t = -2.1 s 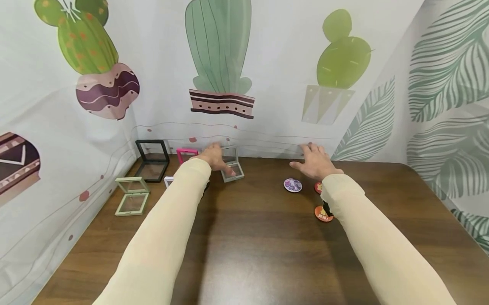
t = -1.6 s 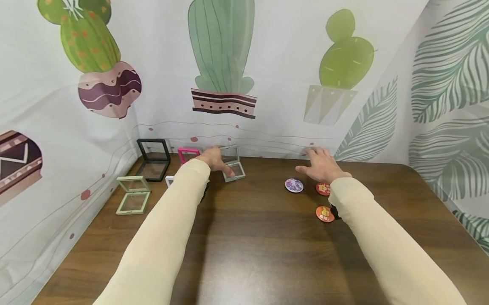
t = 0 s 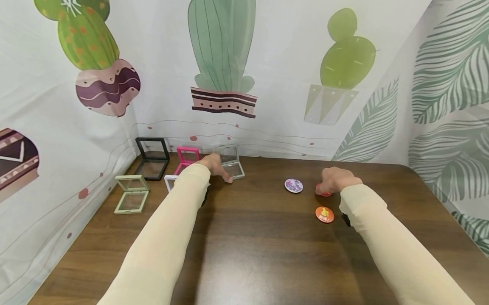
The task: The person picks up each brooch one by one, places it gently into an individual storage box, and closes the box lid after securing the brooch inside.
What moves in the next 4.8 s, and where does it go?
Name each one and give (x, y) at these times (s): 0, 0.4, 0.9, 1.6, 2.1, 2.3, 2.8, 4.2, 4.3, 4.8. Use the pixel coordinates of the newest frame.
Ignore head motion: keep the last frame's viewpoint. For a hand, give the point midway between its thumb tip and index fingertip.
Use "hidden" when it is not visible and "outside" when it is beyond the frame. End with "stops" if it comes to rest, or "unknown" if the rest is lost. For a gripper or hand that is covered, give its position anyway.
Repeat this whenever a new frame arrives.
gray hinged storage box: (231, 164) (231, 164) (231, 164) (231, 164) (231, 164) (231, 164) (231, 164) (238, 172) (239, 172) (240, 175)
red brooch with yellow star: (325, 191) (322, 188) (311, 173) (296, 171) (286, 168) (281, 165) (264, 162) (254, 165) (253, 165) (250, 170)
left hand: (220, 171) (220, 169) (221, 171) (221, 168) (222, 170) (222, 171) (221, 170) (228, 178) (229, 180) (231, 182)
right hand: (317, 190) (314, 188) (307, 179) (292, 175) (283, 172) (276, 170) (260, 167) (250, 168) (249, 170) (245, 174)

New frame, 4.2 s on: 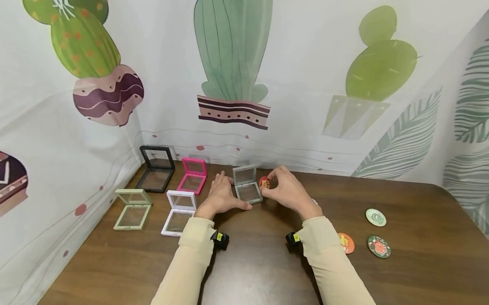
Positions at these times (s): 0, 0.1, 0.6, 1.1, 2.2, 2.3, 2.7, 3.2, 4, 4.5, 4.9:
gray hinged storage box: (247, 185) (248, 185) (249, 188) (250, 188) (249, 187) (248, 187) (249, 187) (249, 187) (251, 189) (251, 190) (253, 193)
red brooch with yellow star: (264, 183) (264, 184) (260, 189) (259, 190) (255, 192) (254, 192) stops
right hand: (260, 184) (259, 186) (255, 190) (253, 192) (249, 192) (249, 192) (248, 193) (248, 195) (253, 177) stops

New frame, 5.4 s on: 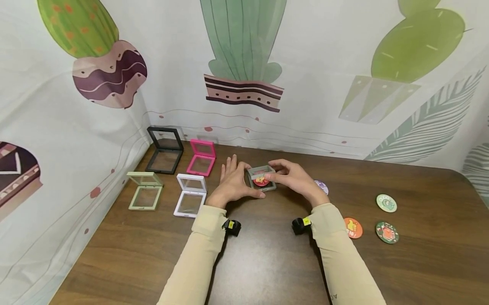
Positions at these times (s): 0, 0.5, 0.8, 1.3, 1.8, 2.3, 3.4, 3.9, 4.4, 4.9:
gray hinged storage box: (261, 178) (262, 178) (262, 178) (262, 179) (263, 179) (262, 180) (262, 180) (262, 179) (273, 175) (286, 171)
red brooch with yellow star: (261, 179) (262, 178) (262, 178) (262, 179) (263, 179) (262, 180) (262, 180) (262, 179) (273, 174) (286, 170)
left hand: (251, 181) (252, 182) (252, 180) (250, 180) (249, 182) (249, 182) (250, 181) (250, 180) (256, 172) (242, 162)
right hand: (262, 169) (263, 171) (263, 173) (263, 177) (263, 178) (263, 178) (260, 177) (260, 177) (270, 172) (284, 168)

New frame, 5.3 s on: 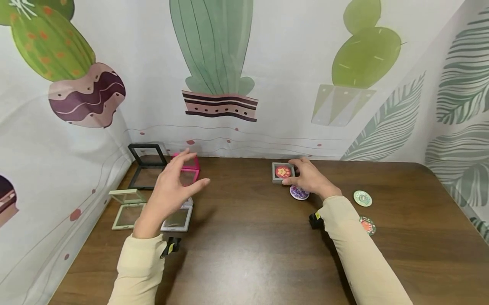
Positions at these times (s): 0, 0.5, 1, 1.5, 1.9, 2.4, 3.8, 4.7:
gray hinged storage box: (283, 173) (298, 170) (310, 169) (323, 169) (330, 171) (334, 172) (339, 171) (340, 171)
red brooch with yellow star: (283, 172) (298, 170) (310, 169) (323, 169) (330, 170) (334, 171) (339, 170) (340, 171)
white hinged storage box: (177, 212) (177, 212) (177, 212) (177, 212) (177, 208) (177, 207) (196, 201) (204, 197)
left hand: (198, 167) (174, 171) (167, 177) (170, 185) (170, 189) (167, 194) (182, 189) (189, 187)
right hand: (281, 170) (294, 169) (308, 169) (320, 169) (327, 169) (332, 171) (345, 168) (353, 191)

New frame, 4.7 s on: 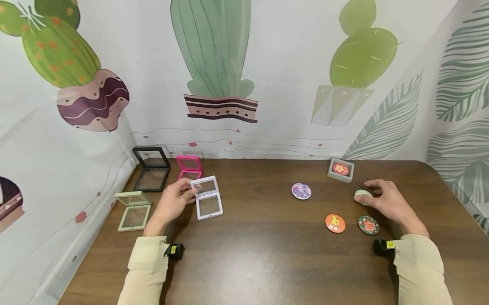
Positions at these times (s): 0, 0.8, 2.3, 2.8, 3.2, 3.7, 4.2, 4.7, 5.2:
white hinged storage box: (207, 197) (208, 197) (216, 201) (217, 200) (217, 199) stops
pale green round brooch: (364, 197) (364, 197) (365, 196) (366, 196) (366, 196) (366, 196) (360, 195) (338, 192) (324, 190)
left hand: (192, 188) (197, 202) (202, 197) (208, 208) (210, 213) (212, 211) stops
right hand: (355, 190) (359, 198) (361, 197) (361, 197) (360, 197) (361, 197) (354, 196) (332, 193) (318, 191)

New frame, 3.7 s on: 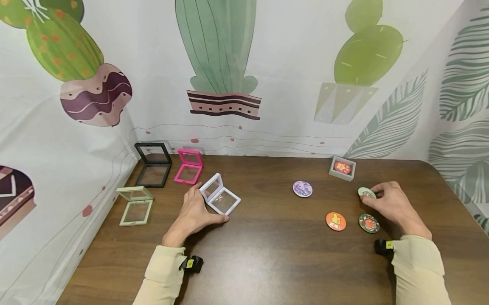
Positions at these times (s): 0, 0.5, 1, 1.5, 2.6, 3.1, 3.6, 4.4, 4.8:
pale green round brooch: (367, 195) (362, 193) (340, 190) (325, 188) (298, 186) (285, 187) (270, 188) (247, 190) (238, 192)
right hand: (362, 196) (355, 195) (334, 191) (319, 189) (293, 188) (279, 189) (265, 189) (242, 191) (234, 193)

